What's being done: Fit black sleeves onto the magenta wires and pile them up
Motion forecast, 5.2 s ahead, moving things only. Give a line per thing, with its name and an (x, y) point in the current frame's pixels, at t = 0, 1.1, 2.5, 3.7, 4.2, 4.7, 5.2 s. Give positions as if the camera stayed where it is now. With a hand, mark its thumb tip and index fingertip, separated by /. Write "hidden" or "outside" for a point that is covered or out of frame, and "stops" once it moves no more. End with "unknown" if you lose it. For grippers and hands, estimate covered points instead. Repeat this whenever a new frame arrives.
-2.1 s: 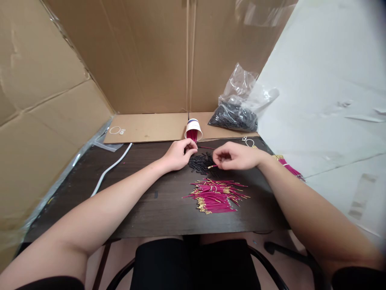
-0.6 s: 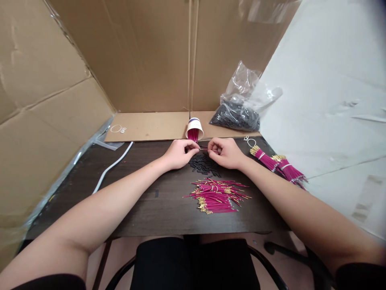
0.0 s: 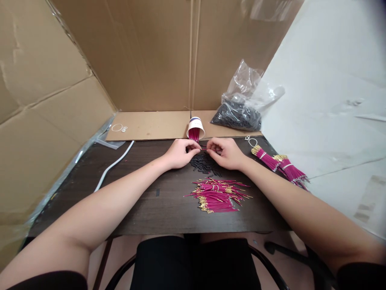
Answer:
magenta wire with gold tip: hidden hidden hidden (206, 184) (210, 166) (209, 151) (208, 151)
right hand: (209, 152)/(210, 152) (210, 148)/(211, 149) (211, 152)/(214, 153) (211, 183)/(212, 185) (203, 152)/(206, 156) (207, 147)/(208, 149) (206, 152)/(205, 153)

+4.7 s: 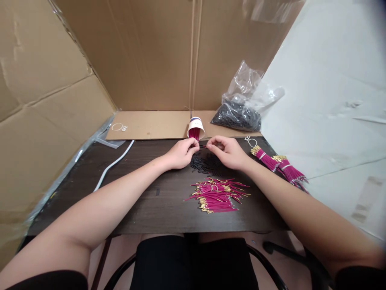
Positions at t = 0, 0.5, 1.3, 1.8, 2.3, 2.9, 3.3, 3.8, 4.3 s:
magenta wire with gold tip: (209, 151) (208, 151) (208, 145) (208, 145) (208, 144) (207, 141) stops
left hand: (197, 149)/(196, 152) (198, 148)/(197, 151) (197, 146)/(195, 150) (197, 146)/(196, 149) (197, 146)/(196, 149) (196, 144)/(195, 147) (196, 143)/(195, 146) (195, 139)/(194, 143) (195, 139)/(194, 143)
right hand: (207, 147)/(208, 149) (206, 152)/(205, 153) (214, 133)/(218, 136) (214, 133)/(218, 136) (215, 133)/(219, 136) (212, 135)/(218, 136) (210, 138)/(218, 138) (208, 141)/(218, 140) (208, 142)/(218, 141)

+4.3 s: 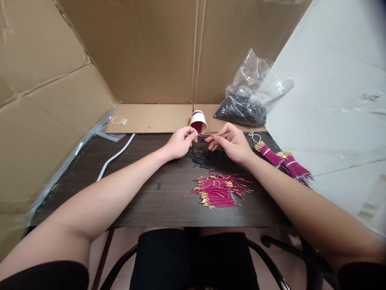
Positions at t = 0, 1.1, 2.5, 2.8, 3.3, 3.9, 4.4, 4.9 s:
bunch of sleeved magenta wires: (205, 141) (205, 141) (210, 142) (210, 143) (210, 143) (213, 142) stops
left hand: (197, 134)/(195, 138) (196, 133)/(195, 138) (190, 136)/(188, 133) (190, 137)/(189, 133) (191, 137)/(189, 134) stops
right hand: (211, 136)/(221, 135) (211, 139)/(219, 140) (216, 143)/(217, 144) (216, 142)/(218, 146) (217, 144)/(219, 146) (220, 145)/(223, 146) (221, 143)/(223, 146) (219, 142)/(220, 145)

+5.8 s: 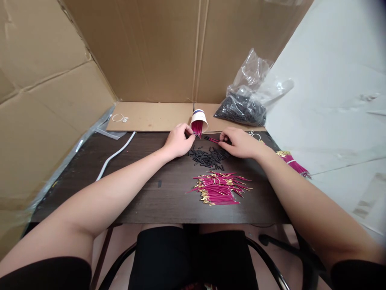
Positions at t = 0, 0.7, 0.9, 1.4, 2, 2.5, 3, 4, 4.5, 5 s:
white paper cup: (199, 118) (199, 118) (199, 118) (199, 118) (199, 118) (199, 118) (199, 118) (198, 120) (201, 124) (204, 126)
bunch of sleeved magenta wires: (213, 140) (214, 140) (214, 140) (213, 138) (205, 138) (205, 138) (205, 138) (209, 131) stops
left hand: (192, 137)/(191, 136) (192, 137)/(191, 136) (193, 137)/(191, 136) (192, 137)/(191, 136) (209, 143)/(208, 140) (205, 135)/(203, 137) (204, 134)/(203, 136) (191, 127)/(188, 133) (195, 127)/(191, 137) (199, 131)/(195, 140)
right hand: (220, 143)/(223, 143) (222, 143)/(224, 145) (222, 143)/(224, 145) (221, 142)/(223, 145) (213, 143)/(215, 147) (210, 141)/(211, 146) (208, 143)/(211, 147) (216, 139)/(218, 143) stops

